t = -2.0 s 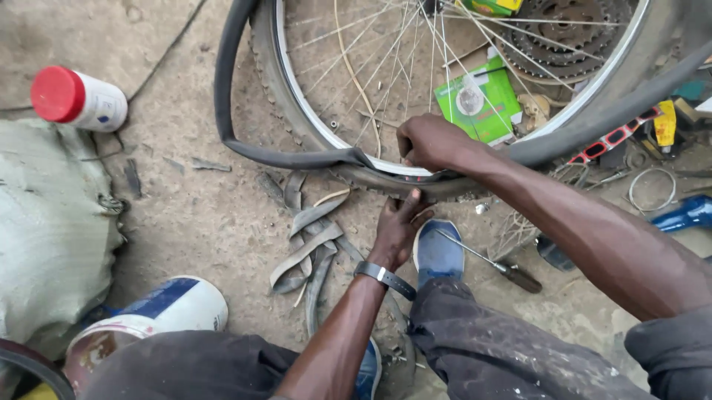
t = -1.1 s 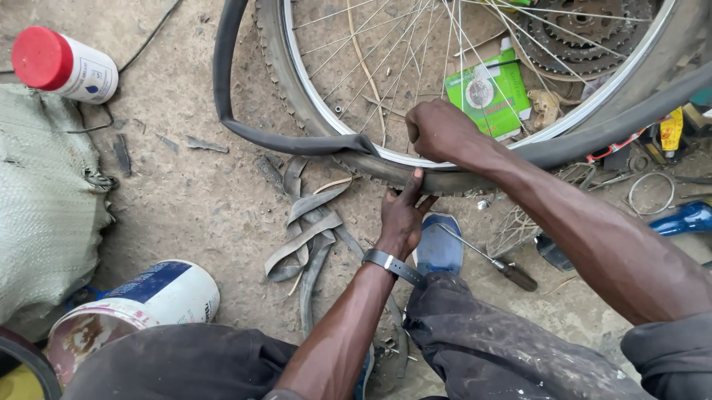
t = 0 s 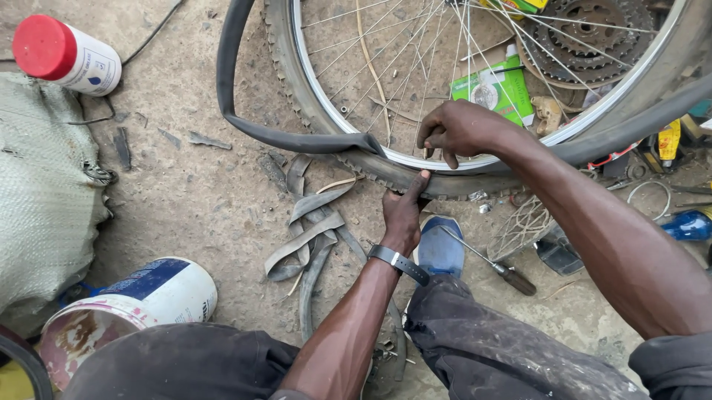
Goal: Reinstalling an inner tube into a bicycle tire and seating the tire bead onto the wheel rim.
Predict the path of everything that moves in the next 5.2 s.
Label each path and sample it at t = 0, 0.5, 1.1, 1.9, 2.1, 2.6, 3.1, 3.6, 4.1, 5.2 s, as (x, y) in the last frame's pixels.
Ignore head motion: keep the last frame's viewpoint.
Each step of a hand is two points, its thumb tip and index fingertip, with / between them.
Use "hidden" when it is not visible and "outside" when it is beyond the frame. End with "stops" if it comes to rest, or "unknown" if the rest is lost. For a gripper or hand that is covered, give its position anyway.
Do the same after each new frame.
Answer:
black rubber inner tube: (311, 143) (312, 142) outside (306, 131) (313, 134) (313, 137) (318, 137) stops
spoked bicycle wheel with knobby tire: (454, 17) (459, 11) outside outside outside outside outside outside outside outside
left hand: (429, 173)/(414, 172) (430, 173)/(414, 179) (442, 94)/(447, 89) unknown
right hand: (430, 148)/(426, 152) (435, 145)/(425, 145) (450, 129)/(438, 128) (442, 137)/(439, 131) (439, 146)/(434, 134) (437, 139)/(435, 142) (435, 142)/(442, 146) (419, 118)/(448, 148) (418, 110)/(431, 117) (417, 117)/(426, 106)

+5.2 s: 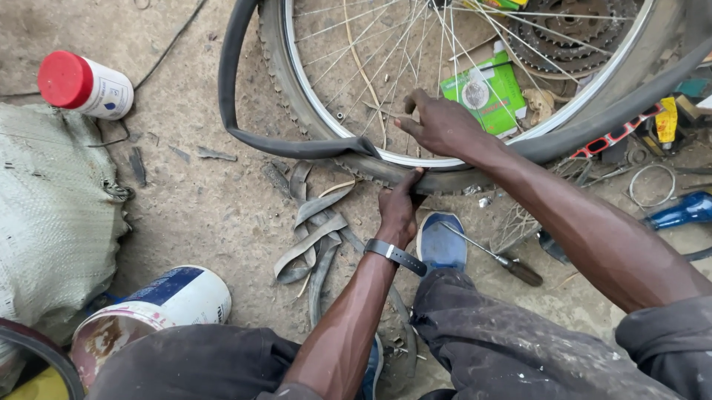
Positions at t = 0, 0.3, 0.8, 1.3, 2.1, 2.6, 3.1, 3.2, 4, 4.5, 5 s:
black rubber inner tube: (309, 149) (309, 153) (311, 151) (307, 150) (310, 155) (311, 152) (310, 152) (307, 148) (620, 103) (598, 117) (602, 100)
spoked bicycle wheel with knobby tire: (439, 13) (440, 11) (443, 10) (439, 13) (443, 13) (445, 8) (445, 16) (443, 15) outside outside outside
left hand: (427, 166)/(411, 178) (428, 165)/(412, 178) (428, 167)/(413, 180) (428, 166)/(409, 182) (429, 167)/(412, 182) (430, 171)/(412, 182) (420, 173)/(416, 184) (414, 173)/(409, 188) (509, 203)/(519, 145) (493, 198)/(512, 160) (485, 203)/(491, 163)
right hand: (397, 127)/(406, 116) (393, 131)/(406, 117) (395, 126)/(410, 118) (390, 130)/(408, 117) (391, 133)/(407, 116) (417, 155)/(407, 125) (430, 161)/(410, 125) (449, 156)/(438, 131) (550, 178)/(560, 151) (551, 176)/(552, 165) (543, 179)/(542, 158)

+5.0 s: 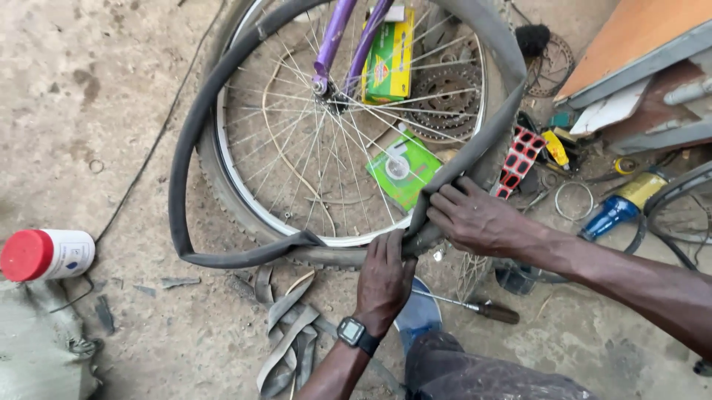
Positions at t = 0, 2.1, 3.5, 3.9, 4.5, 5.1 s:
black rubber inner tube: (467, 158) (145, 237) (181, 201) (191, 222) (261, 256) (270, 210)
spoked bicycle wheel with knobby tire: (332, 98) (329, 96) (331, 99) (348, 132) (333, 117) (335, 110)
left hand: (413, 261)/(403, 228) (361, 143)/(351, 118) (293, 200)/(290, 198) (290, 203)/(283, 197) (225, 251)/(231, 262) (277, 254)/(273, 245)
right hand: (447, 229)/(438, 214) (382, 244)/(376, 225) (543, 241)/(527, 226) (427, 250)/(419, 233) (301, 282)/(290, 255) (298, 247)/(290, 233)

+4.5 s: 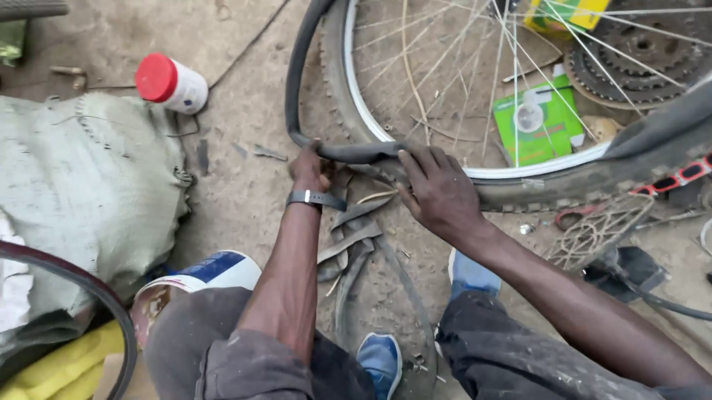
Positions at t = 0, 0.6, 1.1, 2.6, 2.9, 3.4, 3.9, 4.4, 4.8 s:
black rubber inner tube: (350, 152) (381, 108) (379, 112) (681, 108) (694, 100) outside (693, 89) (641, 73) (666, 22)
spoked bicycle wheel with knobby tire: (501, 17) (515, 3) (503, 6) outside outside outside outside outside outside
left hand: (320, 135)/(319, 148) (376, 152)/(374, 142) (368, 147)/(377, 135) (450, 222)/(456, 178) (538, 218)/(548, 177) (576, 215)/(569, 176) (518, 214)/(530, 190) (416, 214)/(422, 189) (460, 224)/(454, 185)
right hand: (398, 186)/(399, 154) (400, 153)/(399, 135) (394, 152)/(400, 127) (566, 218)/(566, 171) (618, 190)/(633, 147) (658, 167)/(642, 143) (573, 187)/(562, 171) (539, 192)/(531, 167) (544, 172)/(530, 146)

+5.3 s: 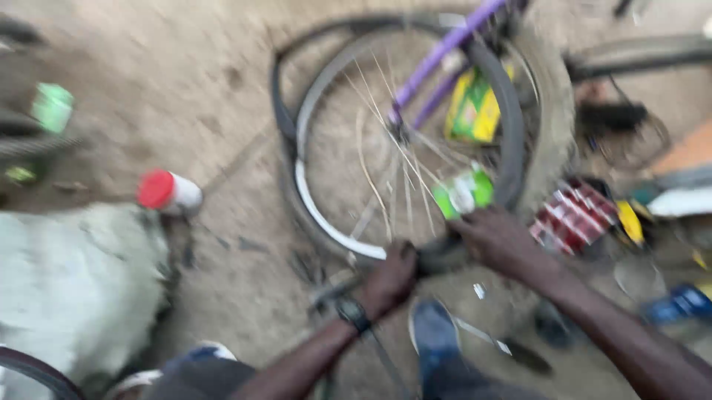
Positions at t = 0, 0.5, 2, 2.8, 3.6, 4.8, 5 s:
black rubber inner tube: (512, 156) (510, 168) (516, 120) (494, 152) (501, 164) (493, 133) (493, 131)
left hand: (418, 296)/(421, 274) (451, 292)/(449, 253) (373, 271)/(392, 251) (383, 301)/(381, 269) (403, 298)/(400, 265) (466, 290)/(464, 258) (459, 284)/(458, 255)
right hand: (467, 239)/(451, 225) (463, 283)/(467, 251) (531, 116)/(585, 108) (512, 231)/(522, 224) (441, 283)/(441, 247) (509, 266)/(483, 239) (494, 271)/(473, 240)

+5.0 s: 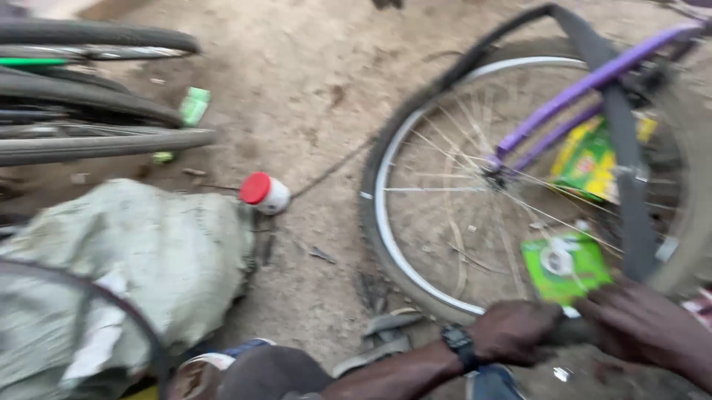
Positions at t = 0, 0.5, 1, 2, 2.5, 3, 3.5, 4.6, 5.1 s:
black rubber inner tube: (631, 189) (645, 203) (645, 203) (621, 185) (682, 285) outside (697, 253) (580, 223) (634, 211)
spoked bicycle wheel with knobby tire: (497, 176) (517, 178) (518, 153) (507, 176) (507, 183) (511, 177) (511, 176) (502, 175) (496, 174)
left hand: (553, 356)/(557, 322) (518, 334)/(562, 307) (401, 268)/(432, 265) (431, 315)/(446, 294) (436, 311)/(444, 303) (432, 307)/(449, 295) (428, 310)/(450, 294) (397, 275)/(394, 278) (387, 276)/(405, 274)
right hand: (597, 351)/(575, 308) outside (592, 305)/(621, 304) (687, 133)/outside outside (492, 318)/(490, 292) (480, 346)/(483, 301) (449, 331)/(459, 292) (662, 87)/(690, 69)

